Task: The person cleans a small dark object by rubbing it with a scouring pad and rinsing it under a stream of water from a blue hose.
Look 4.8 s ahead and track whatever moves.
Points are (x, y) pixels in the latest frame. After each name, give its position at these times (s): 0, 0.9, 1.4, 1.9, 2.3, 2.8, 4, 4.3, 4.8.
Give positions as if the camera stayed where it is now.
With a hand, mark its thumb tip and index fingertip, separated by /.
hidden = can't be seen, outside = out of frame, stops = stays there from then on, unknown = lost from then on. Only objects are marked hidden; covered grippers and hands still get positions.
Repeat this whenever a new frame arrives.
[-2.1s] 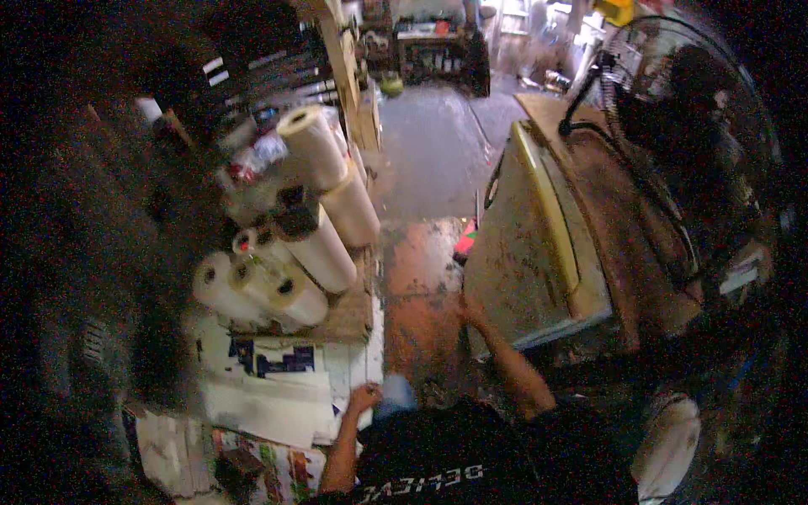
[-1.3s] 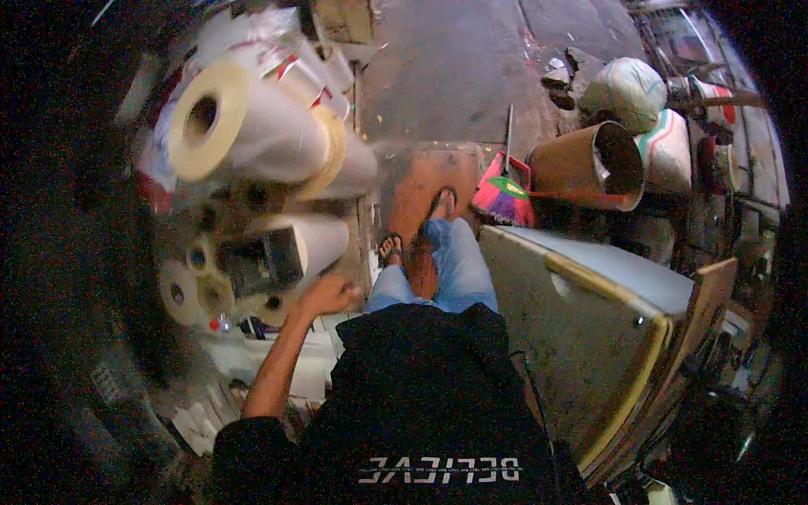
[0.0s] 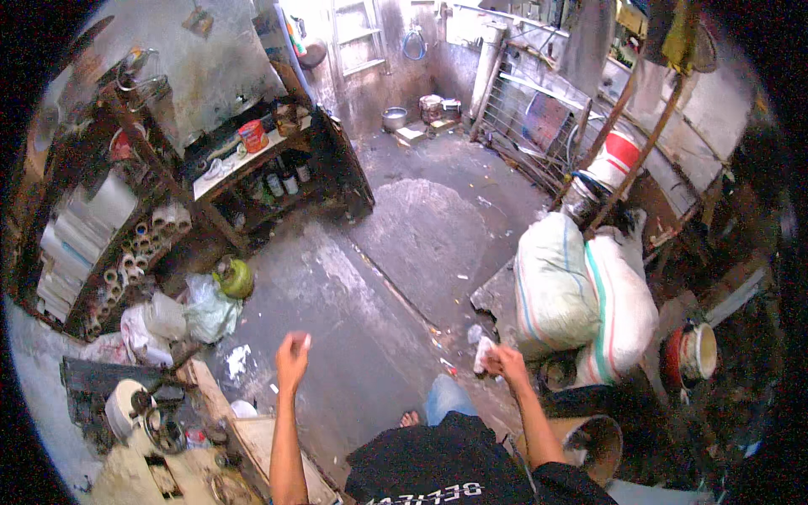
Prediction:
left hand: (308, 340)/(304, 339) (372, 30)/(370, 18) (403, 11)/outside outside (407, 9)/(406, 7) (411, 34)/(408, 31) (411, 74)/(413, 71) (406, 72)/(407, 71) (413, 77)/(415, 76)
right hand: (493, 347)/(487, 356) (461, 178)/(464, 181) (467, 227)/(468, 231) (485, 110)/(484, 111) (468, 93)/(467, 93) (450, 75)/(448, 75) (410, 72)/(410, 74) stops

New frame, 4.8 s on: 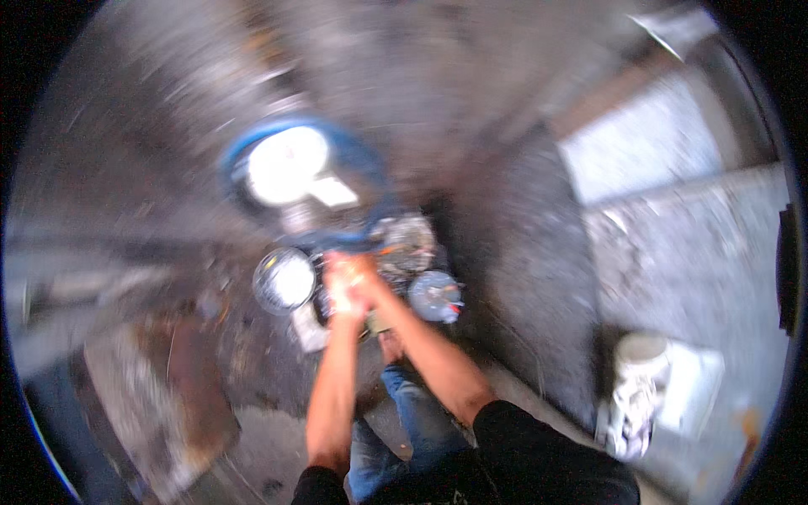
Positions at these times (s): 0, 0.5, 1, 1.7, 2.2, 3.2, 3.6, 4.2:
steel wool scouring pad: hidden hidden hidden (678, 408) (669, 404) (694, 424) (709, 449) (514, 362)
tangled white rag: (630, 398) (630, 398) (619, 369) (693, 409) (682, 401) (652, 398) (634, 413) (634, 413)
left hand: (336, 261)/(348, 253) (291, 226)/(305, 229) (311, 229)/(318, 228) (532, 368)/(526, 353) (659, 407)/(669, 382) (669, 379)/(674, 352) (713, 352)/(718, 340) (445, 369)/(533, 312)
right hand: (333, 249)/(332, 237) (314, 265)/(305, 247) (615, 412)/(625, 371) (673, 435)/(703, 392) (663, 429)/(707, 406) (688, 425)/(703, 402) (720, 453)/(739, 416) (508, 361)/(526, 340)

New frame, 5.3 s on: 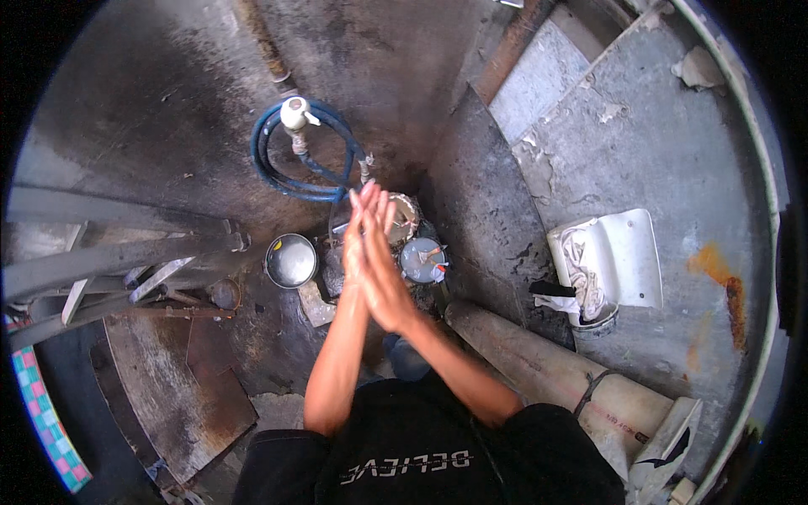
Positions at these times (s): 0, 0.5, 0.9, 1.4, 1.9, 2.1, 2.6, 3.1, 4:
steel wool scouring pad: hidden (373, 249) (396, 239) (370, 235) (376, 226) (370, 226) (339, 222) hidden hidden
left hand: (357, 205)/(366, 184) (341, 224)/(355, 218) (380, 216)/(393, 216) (341, 201)/(369, 209) (357, 199)/(383, 215) (363, 201)/(376, 191) (323, 190)/(346, 178) (403, 268)/(434, 268) (351, 204)/(361, 204)
right hand: (360, 257)/(371, 211) (382, 253)/(370, 226) (415, 195)/(391, 183) (361, 246)/(358, 225) (377, 227)/(379, 221) (372, 214)/(368, 213) (363, 273)/(347, 256) (427, 259)/(414, 261) (437, 313)/(449, 311)

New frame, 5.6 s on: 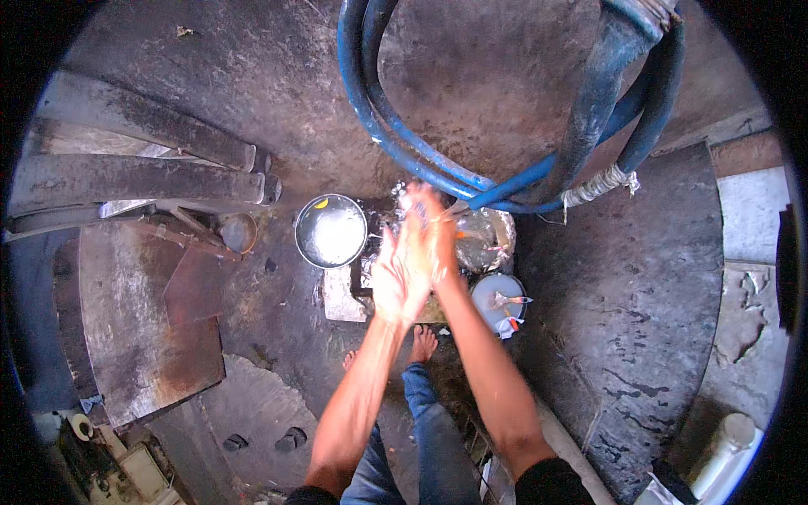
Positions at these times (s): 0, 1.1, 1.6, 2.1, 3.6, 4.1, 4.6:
steel wool scouring pad: (417, 208) (410, 230) (427, 245) (448, 230) (471, 228) (466, 227) (463, 234)
left hand: (375, 227)/(415, 206) (362, 248)/(405, 233) (365, 246)/(407, 237) (376, 245)/(414, 236) (394, 240)/(408, 246) (426, 229)/(432, 229) (420, 221)/(428, 207)
right hand: (406, 206)/(404, 195) (415, 226)/(413, 206) (417, 235)/(415, 221) (422, 220)/(427, 210) (450, 209)/(452, 211) (447, 224)/(444, 207) (447, 226)/(441, 213)

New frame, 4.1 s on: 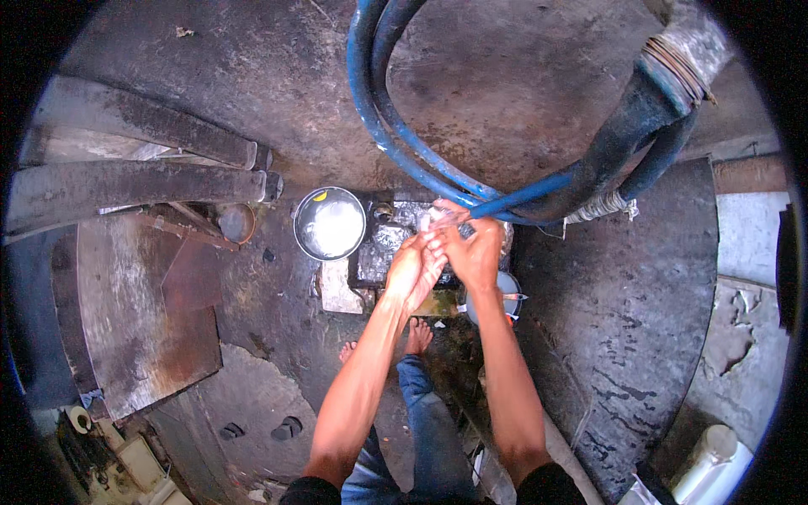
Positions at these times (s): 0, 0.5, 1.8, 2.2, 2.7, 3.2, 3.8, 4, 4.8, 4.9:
steel wool scouring pad: (463, 230) (461, 237) (453, 239) (449, 242) (447, 231) (449, 239) (480, 238) (440, 259) (437, 242) (452, 231)
left hand: (424, 230)/(430, 230) (419, 222)/(427, 209) (412, 228)/(423, 217) (416, 230)/(424, 220) (419, 231)/(433, 220) (427, 232)/(437, 220) (427, 226)/(433, 219) (418, 230)/(429, 220) (424, 243)/(426, 233) (425, 247)/(426, 239)
right hand: (445, 226)/(443, 210) (445, 229)/(440, 216) (444, 237)/(446, 224) (443, 238)/(444, 223) (439, 231)/(436, 215) (440, 231)/(435, 215) (455, 234)/(459, 218) (435, 250)/(427, 232) (434, 235)/(430, 220) (439, 218)/(437, 206)

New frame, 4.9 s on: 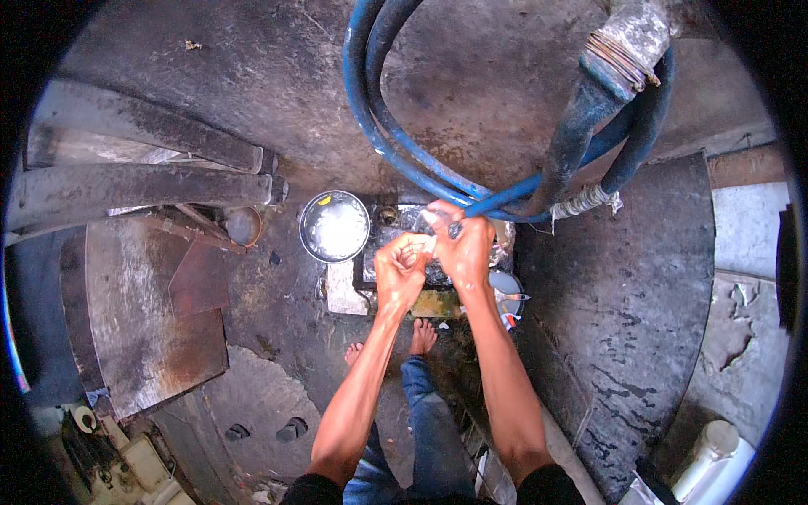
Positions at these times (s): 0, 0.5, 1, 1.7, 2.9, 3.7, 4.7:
left hand: (427, 246)/(428, 238) (407, 228)/(413, 242) (426, 233)/(417, 268) (421, 235)/(411, 274) (416, 240)/(414, 284) (420, 229)/(412, 268) (422, 235)/(408, 279)
right hand: (440, 217)/(438, 206) (453, 216)/(452, 216) (447, 233)/(450, 220) (445, 233)/(433, 224) (438, 241)/(433, 231) (436, 213)/(437, 222) (428, 221)/(427, 225)

